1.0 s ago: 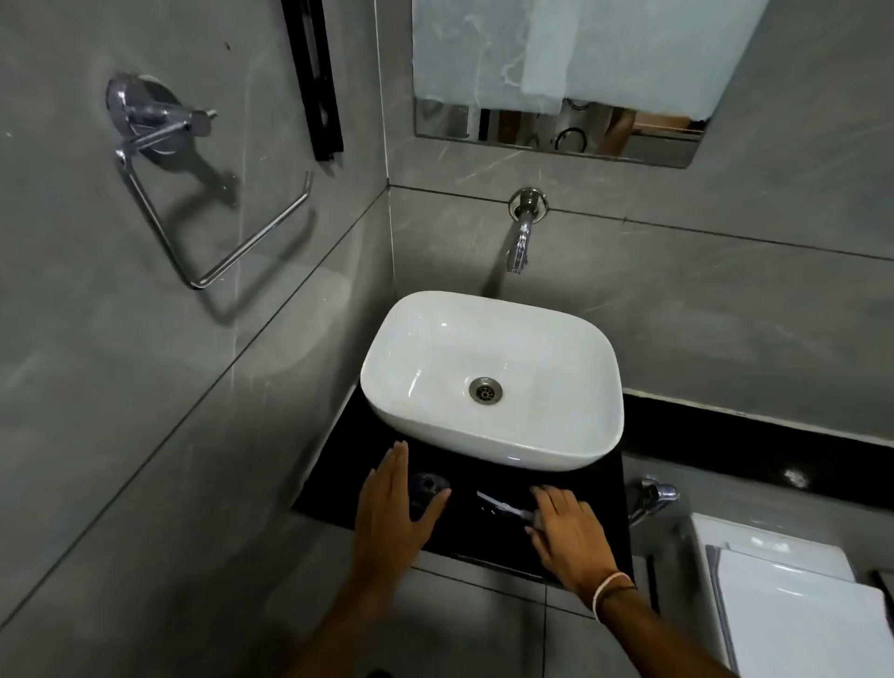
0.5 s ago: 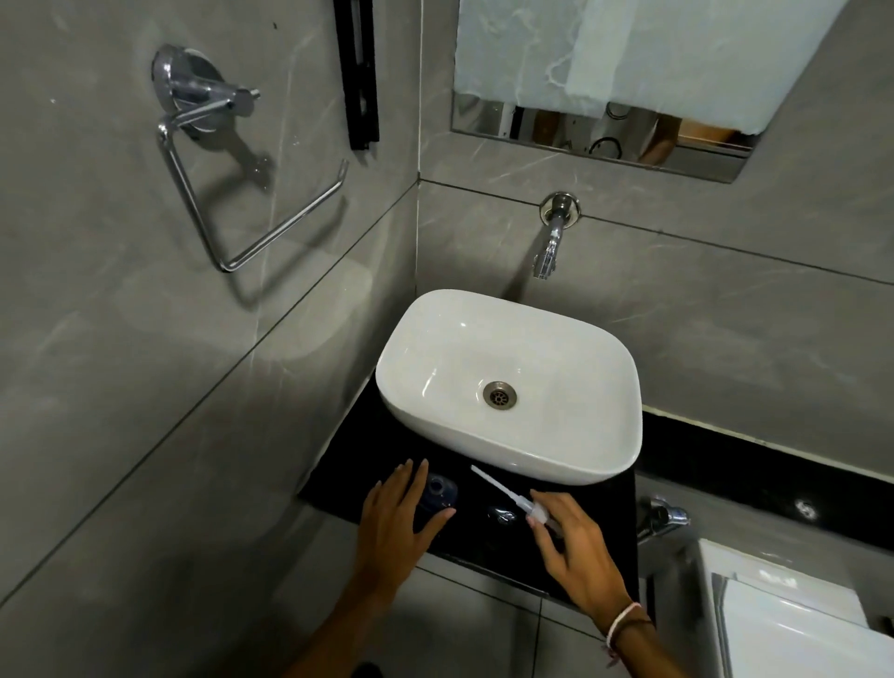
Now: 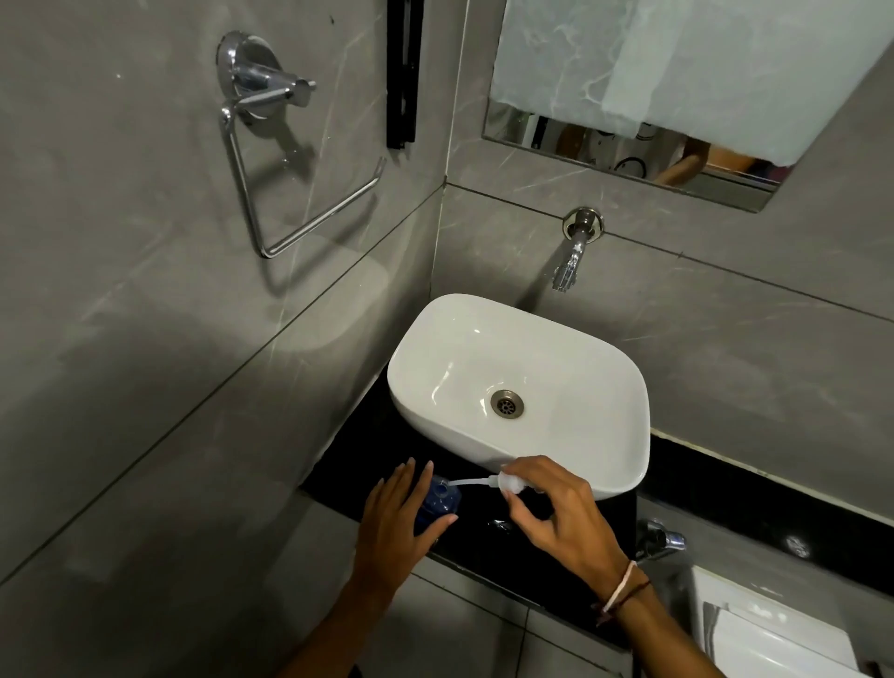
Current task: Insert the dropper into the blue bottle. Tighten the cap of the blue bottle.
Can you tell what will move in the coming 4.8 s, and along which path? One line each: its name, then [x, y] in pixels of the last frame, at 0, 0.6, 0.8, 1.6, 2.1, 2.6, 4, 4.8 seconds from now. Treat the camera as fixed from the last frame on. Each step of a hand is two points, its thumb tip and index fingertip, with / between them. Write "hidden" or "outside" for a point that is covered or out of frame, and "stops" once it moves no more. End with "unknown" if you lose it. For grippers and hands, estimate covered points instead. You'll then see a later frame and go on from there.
white pump dropper cap: [500, 482] [454, 473] [443, 480] stops
right hand: [508, 491]/[502, 476] [459, 479]/[449, 459] [454, 483]/[445, 484] [445, 505]/[442, 480] [440, 504]/[453, 473] [439, 500]/[436, 484] [430, 492]/[432, 474] [434, 515]/[438, 448]

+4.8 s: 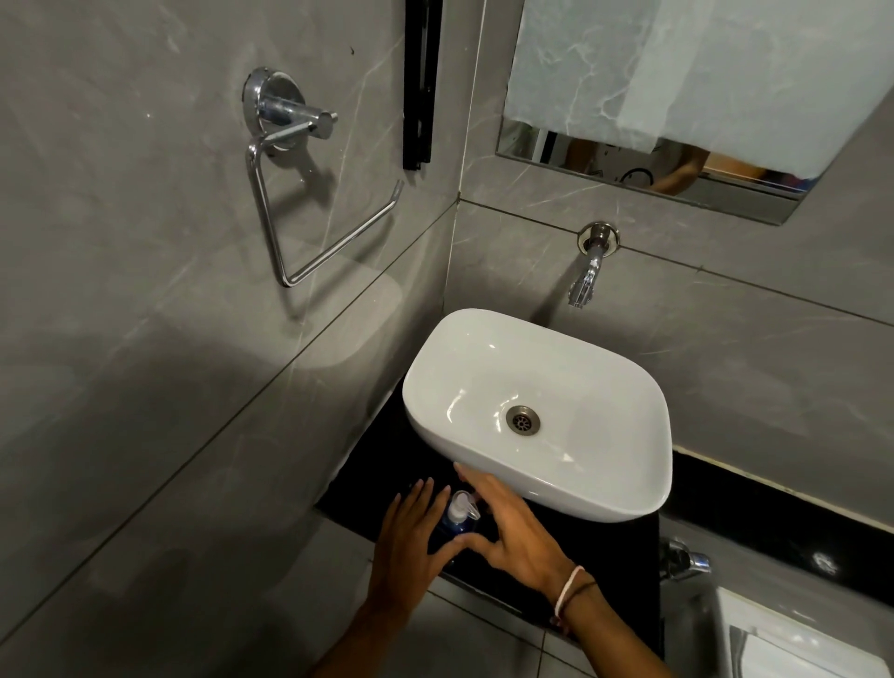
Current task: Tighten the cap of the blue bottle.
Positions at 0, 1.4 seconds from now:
white pump dropper cap: [462, 507] [394, 462]
blue bottle: [455, 524] [378, 483]
left hand: [465, 542]/[444, 493] [405, 493]/[384, 468]
right hand: [453, 538]/[455, 469] [403, 475]/[409, 464]

